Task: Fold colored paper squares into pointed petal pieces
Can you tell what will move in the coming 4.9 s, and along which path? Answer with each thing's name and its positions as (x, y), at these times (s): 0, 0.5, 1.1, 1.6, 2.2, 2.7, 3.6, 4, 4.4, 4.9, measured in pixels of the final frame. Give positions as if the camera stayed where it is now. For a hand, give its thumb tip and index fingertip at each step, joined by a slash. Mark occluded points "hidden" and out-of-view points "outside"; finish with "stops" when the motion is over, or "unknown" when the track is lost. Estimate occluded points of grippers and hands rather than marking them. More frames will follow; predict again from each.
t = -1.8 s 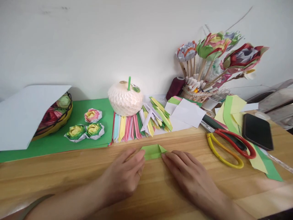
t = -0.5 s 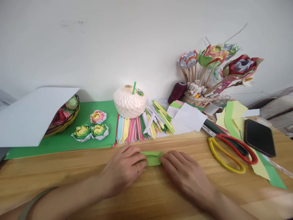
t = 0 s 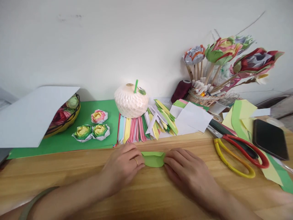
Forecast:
green folded paper piece: (153, 159) (152, 157) (152, 155) (151, 155) (152, 155) (154, 154) (148, 158) (149, 155) stops
left hand: (145, 160)/(144, 164) (144, 157)/(144, 162) (142, 152)/(141, 160) (142, 152)/(141, 160) (142, 153)/(139, 161) (145, 160)/(149, 157) (144, 162)/(144, 162) (144, 153)/(144, 158) (145, 153)/(142, 158) (142, 152)/(139, 153)
right hand: (167, 163)/(164, 165) (165, 158)/(164, 165) (163, 155)/(164, 161) (163, 154)/(164, 161) (167, 169)/(156, 164) (161, 172)/(151, 161) (156, 166)/(156, 167) (158, 158)/(155, 159) (157, 153)/(156, 158) (162, 150)/(160, 154)

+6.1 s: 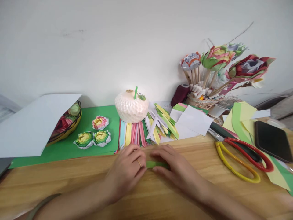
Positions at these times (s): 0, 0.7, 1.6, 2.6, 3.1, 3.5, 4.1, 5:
green folded paper piece: (154, 164) (145, 168) (154, 160) hidden hidden (164, 105) (154, 122) (154, 122)
white paper piece: (195, 120) (195, 120) (195, 120) (195, 120) (195, 120) (195, 120) (199, 125) (153, 168)
left hand: (146, 162)/(145, 169) (152, 168)/(152, 173) (142, 158)/(144, 167) (139, 154)/(142, 156) (142, 157)/(144, 162) (141, 158)/(144, 163) (142, 160)/(144, 165) (149, 175)/(151, 175)
right hand: (154, 167)/(150, 159) (153, 166)/(152, 172) (164, 157)/(167, 170) (195, 118)/(193, 114) (196, 120)/(197, 112) (166, 112)/(163, 114) (195, 126)/(199, 117) (162, 175)/(156, 171)

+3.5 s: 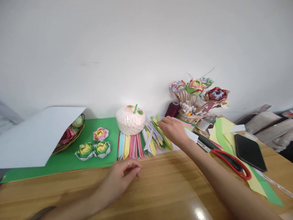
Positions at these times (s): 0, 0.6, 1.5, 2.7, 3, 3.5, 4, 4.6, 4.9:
green folded paper piece: (158, 119) (150, 134) stops
white paper piece: (191, 136) (188, 137) (150, 176) (152, 172) (152, 171) (152, 171) (152, 171) (155, 171) (155, 171)
left hand: (138, 168)/(141, 173) (140, 170)/(141, 175) (146, 183)/(147, 184) (137, 173)/(139, 177) (137, 172)/(140, 176) (139, 170)/(142, 177) (140, 169)/(141, 179) (146, 179)/(154, 177) (145, 180)/(153, 177)
right hand: (160, 125)/(157, 126) (185, 138)/(188, 130) (157, 183)/(153, 180) (165, 168)/(165, 167) (164, 167)/(167, 168) (164, 166)/(167, 169) (165, 165)/(166, 169) (165, 180)/(155, 170) (176, 186)/(163, 172)

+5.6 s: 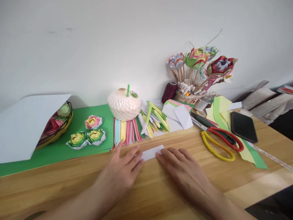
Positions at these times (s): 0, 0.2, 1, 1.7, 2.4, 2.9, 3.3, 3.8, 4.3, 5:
white paper piece: (151, 153) (151, 154) (151, 156) (150, 167) (151, 154) (150, 154) (150, 154) (150, 154) (150, 154) (151, 152)
left hand: (142, 168)/(144, 160) (133, 170)/(138, 164) (127, 159)/(138, 158) (140, 171)/(147, 168) (143, 175)/(145, 172) (143, 174)/(142, 178) (144, 174)/(143, 177) (145, 174)/(143, 177) (143, 174)/(145, 174) (144, 174)/(146, 170)
right hand: (168, 164)/(158, 155) (174, 160)/(164, 153) (166, 159)/(166, 163) (157, 178)/(154, 182) (155, 165)/(155, 170) (155, 163)/(158, 168) (155, 163)/(157, 169) (155, 161)/(156, 168) (155, 161)/(156, 167) (156, 163)/(152, 166)

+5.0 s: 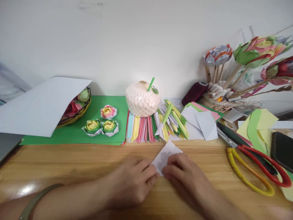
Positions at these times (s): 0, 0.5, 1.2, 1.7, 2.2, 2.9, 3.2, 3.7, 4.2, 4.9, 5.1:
white paper piece: (164, 158) (168, 162) (165, 184) (165, 183) (165, 183) (164, 185) (164, 185) (164, 184) (161, 183) (160, 161) (159, 160)
left hand: (154, 180)/(155, 175) (152, 173)/(150, 174) (151, 169)/(155, 164) (151, 168)/(154, 162) (151, 168)/(155, 162) (151, 166)/(156, 162) (150, 166)/(157, 159) (150, 167)/(157, 160) (149, 165)/(157, 160) (153, 184)/(153, 184) (153, 184)/(150, 188)
right hand: (169, 172)/(163, 174) (164, 182)/(155, 180) (171, 167)/(173, 177) (165, 157)/(165, 160) (163, 157)/(162, 161) (169, 168)/(160, 165) (169, 168)/(162, 168) (167, 166)/(157, 163) (176, 191)/(172, 205) (165, 175)/(164, 181) (164, 172)/(166, 179)

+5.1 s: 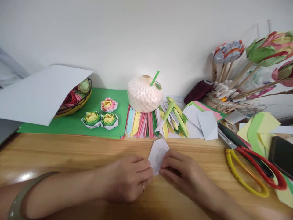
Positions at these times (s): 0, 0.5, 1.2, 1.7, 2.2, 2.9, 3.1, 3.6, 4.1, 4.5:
white paper piece: (158, 156) (157, 156) (158, 155) (162, 179) (161, 177) (165, 178) stops
left hand: (150, 179)/(147, 182) (151, 178)/(147, 182) (152, 175)/(148, 177) (153, 172)/(151, 172) (150, 167)/(154, 162) (152, 165)/(158, 161) stops
right hand: (162, 168)/(164, 174) (161, 164)/(164, 172) (167, 162)/(163, 165) (159, 182)/(153, 186) (165, 155)/(166, 156) (166, 158)/(161, 160) (167, 161)/(159, 158) (168, 157)/(162, 157) (169, 165)/(161, 160) (169, 165)/(162, 161)

